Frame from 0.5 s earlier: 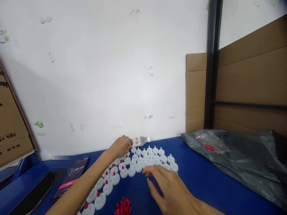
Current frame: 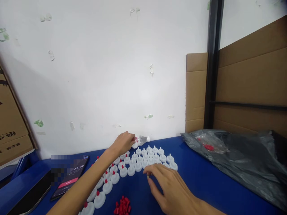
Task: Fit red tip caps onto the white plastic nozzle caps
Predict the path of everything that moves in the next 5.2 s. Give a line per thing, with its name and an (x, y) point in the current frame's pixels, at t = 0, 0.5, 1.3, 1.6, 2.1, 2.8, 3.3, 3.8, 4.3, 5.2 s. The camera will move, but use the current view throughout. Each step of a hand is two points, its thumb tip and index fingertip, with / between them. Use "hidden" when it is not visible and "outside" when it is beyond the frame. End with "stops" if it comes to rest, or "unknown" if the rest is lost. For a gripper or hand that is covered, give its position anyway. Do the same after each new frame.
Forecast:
white plastic nozzle cap: (135, 145) (147, 181) (146, 185) (146, 187) (145, 184) (145, 185) (144, 176) (134, 150) stops
red tip cap: hidden hidden hidden (118, 202) (129, 179) (138, 183) (136, 175) (133, 156) (131, 145) hidden
left hand: (136, 143)/(135, 140) (142, 180)/(142, 182) (117, 208)/(119, 196) (116, 205)/(120, 204) (131, 181)/(137, 181) (138, 183)/(140, 190) (138, 175)/(139, 178) (135, 147)/(135, 143) (133, 149)/(133, 144) (137, 149)/(137, 143)
right hand: (152, 180)/(143, 173) (144, 186)/(143, 182) (143, 193)/(141, 184) (143, 195)/(142, 186) (146, 193)/(141, 179) (144, 195)/(140, 180) (145, 188)/(140, 168) (151, 188)/(140, 164) (150, 190)/(138, 173) (148, 192)/(136, 178)

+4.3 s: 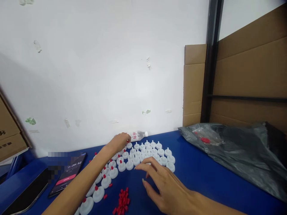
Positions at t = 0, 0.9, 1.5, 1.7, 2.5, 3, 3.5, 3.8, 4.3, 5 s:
white plastic nozzle cap: (137, 146) (137, 146) (137, 157) (145, 181) (147, 181) (147, 181) (147, 182) (148, 178) (147, 185) (145, 187)
red tip cap: hidden hidden hidden hidden hidden hidden hidden (136, 178) (137, 186) (137, 186)
left hand: (130, 144)/(130, 140) (134, 144)/(135, 139) (135, 154)/(137, 155) (139, 179)/(144, 180) (108, 186)/(111, 188) (113, 181)/(115, 184) (130, 179)/(136, 180) (136, 181)/(142, 177) (131, 188)/(140, 186) (131, 189)/(132, 202)
right hand: (147, 184)/(135, 168) (146, 185)/(133, 172) (143, 178)/(142, 154) (139, 187)/(138, 177) (140, 184)/(142, 182) (140, 186)/(141, 180) (140, 195)/(141, 176) (141, 186)/(144, 175) (138, 201)/(141, 178) (142, 198)/(140, 184)

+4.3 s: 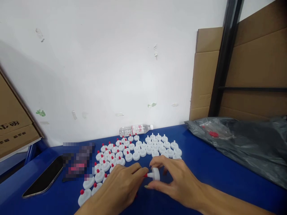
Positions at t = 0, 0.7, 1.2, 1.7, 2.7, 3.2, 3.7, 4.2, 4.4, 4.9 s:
white plastic nozzle cap: (156, 174) (154, 176) (152, 175) (164, 147) (171, 138) stops
white plastic nozzle cap: (174, 146) (174, 146) (174, 146) (174, 145) (173, 145) (164, 143) (155, 167) (154, 168) (153, 167) (153, 174)
red tip cap: (146, 175) (146, 174) (152, 160) (158, 146) (171, 134) stops
left hand: (140, 177)/(148, 175) (140, 177)/(141, 189) (144, 174)/(143, 187) (109, 178)/(114, 183) (132, 164)/(135, 165) (135, 160)/(144, 156) (146, 174)/(155, 173) (144, 174)/(152, 174) (143, 170)/(149, 167) (140, 170)/(146, 177)
right hand: (148, 189)/(150, 168) (152, 186)/(150, 173) (149, 182)/(145, 169) (160, 146)/(159, 145) (172, 144)/(174, 145) (163, 144)/(162, 143) (154, 168)/(150, 168) (154, 174)/(146, 166) (154, 174)/(145, 159) (154, 179)/(151, 177)

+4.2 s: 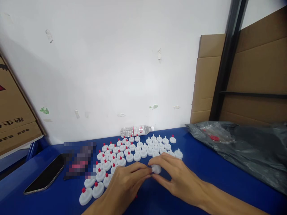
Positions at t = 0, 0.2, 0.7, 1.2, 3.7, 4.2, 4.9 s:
white plastic nozzle cap: (156, 169) (155, 168) (155, 175) (154, 166) (174, 146) stops
red tip cap: hidden (148, 169) (147, 171) (147, 166) (174, 142) stops
left hand: (146, 174)/(154, 174) (145, 170)/(151, 167) (142, 171)/(147, 177) (146, 168)/(149, 171) (133, 167)/(135, 171) (133, 166)/(134, 170) (135, 165)/(136, 166)
right hand: (156, 174)/(148, 167) (156, 175)/(147, 160) (156, 179)/(153, 177) (154, 174)/(147, 164) unknown

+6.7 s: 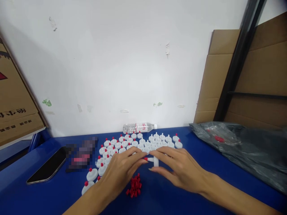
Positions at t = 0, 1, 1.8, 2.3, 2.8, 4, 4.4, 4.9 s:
white plastic nozzle cap: (155, 161) (180, 128) (186, 151) stops
white plastic nozzle cap: (181, 161) (181, 161) (181, 161) (181, 165) (174, 174) (158, 163) (157, 166) (158, 172)
red tip cap: (146, 159) (176, 128) hidden hidden hidden (186, 146) stops
red tip cap: hidden hidden hidden hidden (140, 162) (149, 163) (148, 164) (149, 170)
left hand: (144, 160)/(148, 158) (138, 167)/(139, 173) (139, 169)/(140, 177) (137, 170)/(139, 173) (139, 164)/(142, 166) (147, 165)/(152, 162) (143, 166)/(148, 170) (141, 172)/(147, 181)
right hand: (154, 169)/(150, 155) (177, 131)/(177, 129) (181, 149)/(180, 147) (185, 170)/(179, 163) (176, 178)/(170, 171) (158, 171)/(151, 157) (157, 177)/(150, 159) (159, 179)/(152, 163)

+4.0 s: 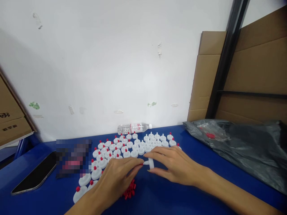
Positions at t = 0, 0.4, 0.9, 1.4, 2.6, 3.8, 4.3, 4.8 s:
white plastic nozzle cap: (151, 163) (150, 166) (150, 172) (161, 152) (175, 165) hidden hidden hidden
white plastic nozzle cap: (168, 152) (168, 152) (168, 152) (168, 152) (168, 152) (163, 146) (154, 170) (153, 167)
red tip cap: (142, 164) (141, 165) (142, 170) (158, 155) hidden hidden hidden hidden
left hand: (140, 166)/(145, 162) (136, 167)/(141, 170) (134, 173)/(140, 181) (134, 164)/(135, 171) (130, 182)/(127, 179) (133, 164)/(133, 166) (144, 173)/(150, 172) (144, 169)/(148, 169)
right hand: (151, 171)/(145, 158) (150, 177)/(143, 159) (151, 179)/(144, 164) (161, 151)/(153, 147) (176, 158)/(178, 161) (162, 149)/(160, 148) (148, 185)/(150, 167) (150, 184)/(149, 169)

